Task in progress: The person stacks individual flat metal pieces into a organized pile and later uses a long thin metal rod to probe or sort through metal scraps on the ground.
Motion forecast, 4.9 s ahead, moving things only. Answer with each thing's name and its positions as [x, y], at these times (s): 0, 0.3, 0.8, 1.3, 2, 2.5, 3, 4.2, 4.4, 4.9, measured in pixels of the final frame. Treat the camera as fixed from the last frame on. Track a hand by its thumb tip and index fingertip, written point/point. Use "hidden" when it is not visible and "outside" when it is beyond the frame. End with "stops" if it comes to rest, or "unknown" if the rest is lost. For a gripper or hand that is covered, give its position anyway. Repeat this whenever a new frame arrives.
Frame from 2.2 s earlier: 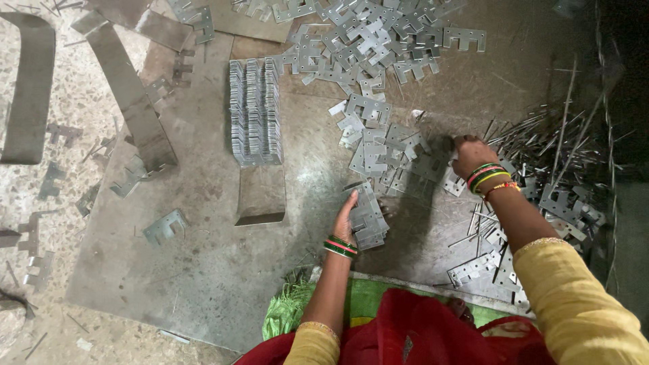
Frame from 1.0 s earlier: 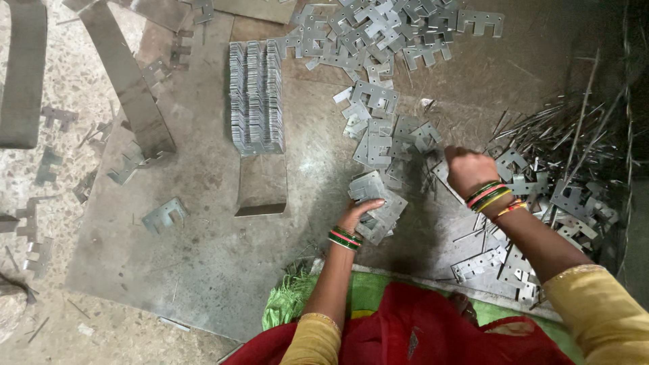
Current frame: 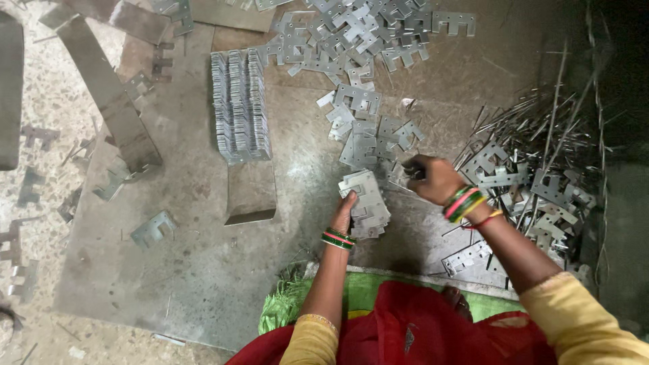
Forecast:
stack of E-shaped metal plates: [365, 204] [362, 205] [361, 204] [353, 207] [348, 210] [358, 211] [350, 205] [333, 211] [332, 209] [342, 209]
E-shaped metal plate: [408, 134] [408, 134] [408, 134] [408, 134] [403, 154] [404, 157] hidden hidden hidden hidden
E-shaped metal plate: hidden hidden hidden hidden [358, 145] [358, 145] [358, 145] [369, 141] [389, 164] hidden
left hand: [354, 193]/[362, 183] [358, 193]/[367, 193] [344, 187]/[356, 186] [346, 193]/[354, 189] [339, 195]/[343, 186] [352, 198]/[364, 195] [343, 194]/[350, 189] [331, 202]/[329, 190] [334, 205]/[329, 191] [332, 201]/[340, 195]
right hand: [409, 184]/[407, 165] [405, 180]/[403, 167] [405, 197]/[399, 180] [435, 150]/[428, 137] [421, 158]/[419, 150] [419, 166]/[420, 137] [385, 172]/[392, 139] [391, 149]/[376, 140] [416, 166]/[406, 155] [394, 167]/[386, 141]

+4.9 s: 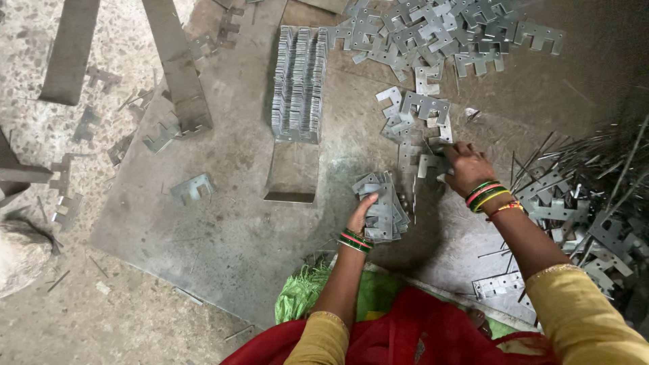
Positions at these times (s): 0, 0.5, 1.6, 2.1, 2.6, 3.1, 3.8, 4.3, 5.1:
stack of E-shaped metal plates: [381, 207] [384, 207] [372, 207] [383, 205] [414, 192] [397, 189] [405, 189] [411, 195] [410, 201]
E-shaped metal plate: [433, 163] [387, 202] hidden hidden hidden hidden hidden hidden hidden
left hand: [374, 196]/[382, 192] [368, 199]/[371, 186] [365, 199]/[371, 193] [380, 193]/[385, 189] [412, 208]/[413, 181] [371, 158]/[381, 156] [365, 158]/[383, 142] [368, 165]/[389, 154] [381, 173]/[394, 161]
right hand: [446, 176]/[445, 148] [421, 184]/[440, 169] [433, 190]/[453, 173] [416, 222]/[397, 210] [406, 208]/[430, 162] [401, 206]/[422, 161] [410, 213]/[431, 162] [418, 214]/[433, 165] [404, 226]/[432, 178]

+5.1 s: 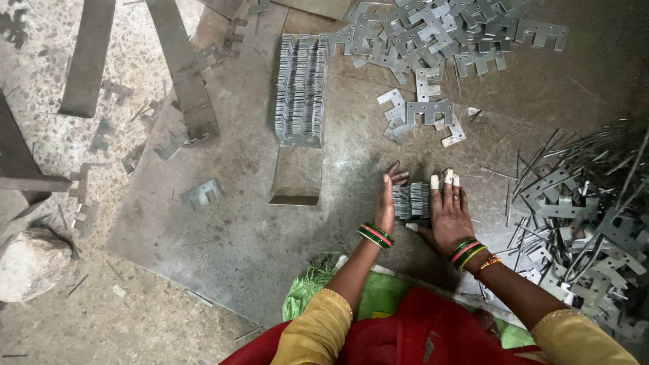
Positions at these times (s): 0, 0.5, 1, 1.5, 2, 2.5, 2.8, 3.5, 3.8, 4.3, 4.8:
stack of E-shaped metal plates: [415, 201] [418, 198] [417, 205] [327, 168] [287, 152] [291, 159] [297, 152] hidden hidden hidden hidden
long thin two-pronged metal rod: [623, 203] [623, 203] [623, 203] [623, 203] [623, 203] [623, 203] [623, 203] outside outside outside outside
left hand: [386, 174]/[400, 162] [387, 174]/[399, 162] [406, 202]/[396, 179] [317, 165]/[308, 140] [256, 125]/[264, 127] [275, 125]/[252, 112] [376, 174]/[364, 146] [417, 212]/[422, 187] [360, 247]/[364, 221] [347, 251]/[342, 231] [329, 261]/[320, 242]
right hand: [412, 226]/[439, 178] [418, 227]/[447, 176] [429, 230]/[426, 183] [342, 190]/[340, 151] [291, 174]/[309, 128] [302, 179]/[321, 130] [420, 178]/[421, 152] [604, 244]/[618, 250] [624, 247]/[646, 252] outside [573, 132]/[590, 115]

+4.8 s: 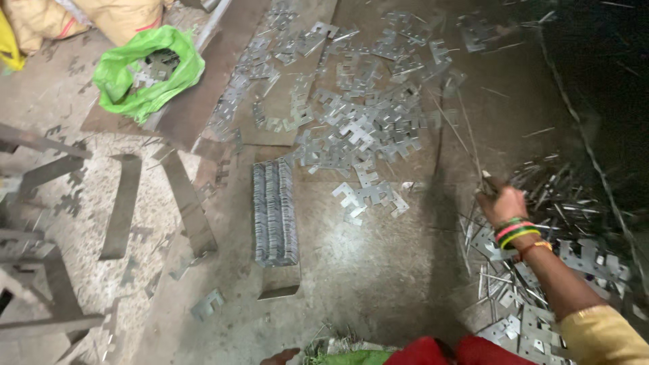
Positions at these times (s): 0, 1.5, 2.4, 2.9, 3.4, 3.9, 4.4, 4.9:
long thin two-pronged metal rod: [471, 152] [219, 164] [246, 183] [315, 174] [304, 201] [362, 186] [255, 164] [335, 161]
right hand: [479, 195]/[488, 179] [300, 152]/[304, 143] [337, 174]/[339, 159] [410, 177]/[419, 175] [402, 203]/[401, 185] [449, 205]/[457, 200] [336, 164]/[343, 151] [403, 180]/[406, 173]

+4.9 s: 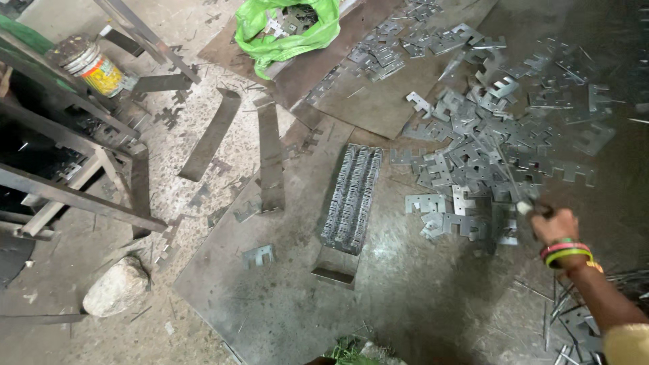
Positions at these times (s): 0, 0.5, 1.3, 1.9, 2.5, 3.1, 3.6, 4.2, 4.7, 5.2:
long thin two-pronged metal rod: [505, 167] [501, 178] [534, 254] [590, 304] outside [600, 174] [496, 83] [581, 238] [613, 161] [574, 264]
left hand: [343, 364]/[341, 349] outside/[350, 351] outside/[360, 353] [378, 344]/[375, 319] [399, 298]/[402, 252] [395, 301]/[400, 250] [401, 295]/[398, 250] [398, 303]/[404, 248] stops
right hand: [530, 213]/[534, 207] [538, 239]/[546, 224] [595, 338]/[603, 315] outside [648, 175]/outside [595, 228]/[614, 219] [496, 116]/[508, 113] [593, 275]/[603, 265] [590, 210]/[609, 209] [564, 319]/[583, 301]

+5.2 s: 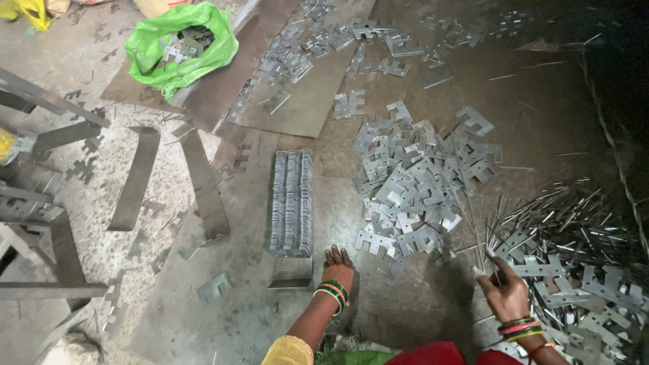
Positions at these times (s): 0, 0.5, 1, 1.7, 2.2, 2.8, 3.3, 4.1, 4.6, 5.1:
long thin two-pronged metal rod: [477, 228] [387, 127] [445, 236] [492, 238] [490, 189] [445, 240] [552, 256] [612, 231] stops
shiny E-shaped metal plate: hidden hidden hidden hidden [483, 202] [483, 202] [483, 202] [483, 202] [479, 189] [447, 232]
left hand: [347, 305]/[341, 250] [347, 305]/[339, 251] [350, 303]/[343, 248] [352, 302]/[346, 248] [352, 304]/[346, 247] [355, 301]/[349, 246] [357, 305]/[352, 248] [357, 290]/[353, 248] [420, 257]/[422, 259] [431, 221]/[451, 225]
right hand: [479, 279]/[490, 258] [400, 164]/[408, 150] [477, 299]/[479, 275] [480, 308]/[499, 280] [491, 252]/[505, 230] [465, 317]/[472, 293] [532, 311]/[553, 297] [548, 244]/[562, 220] [482, 197]/[494, 185] [508, 180]/[485, 172]

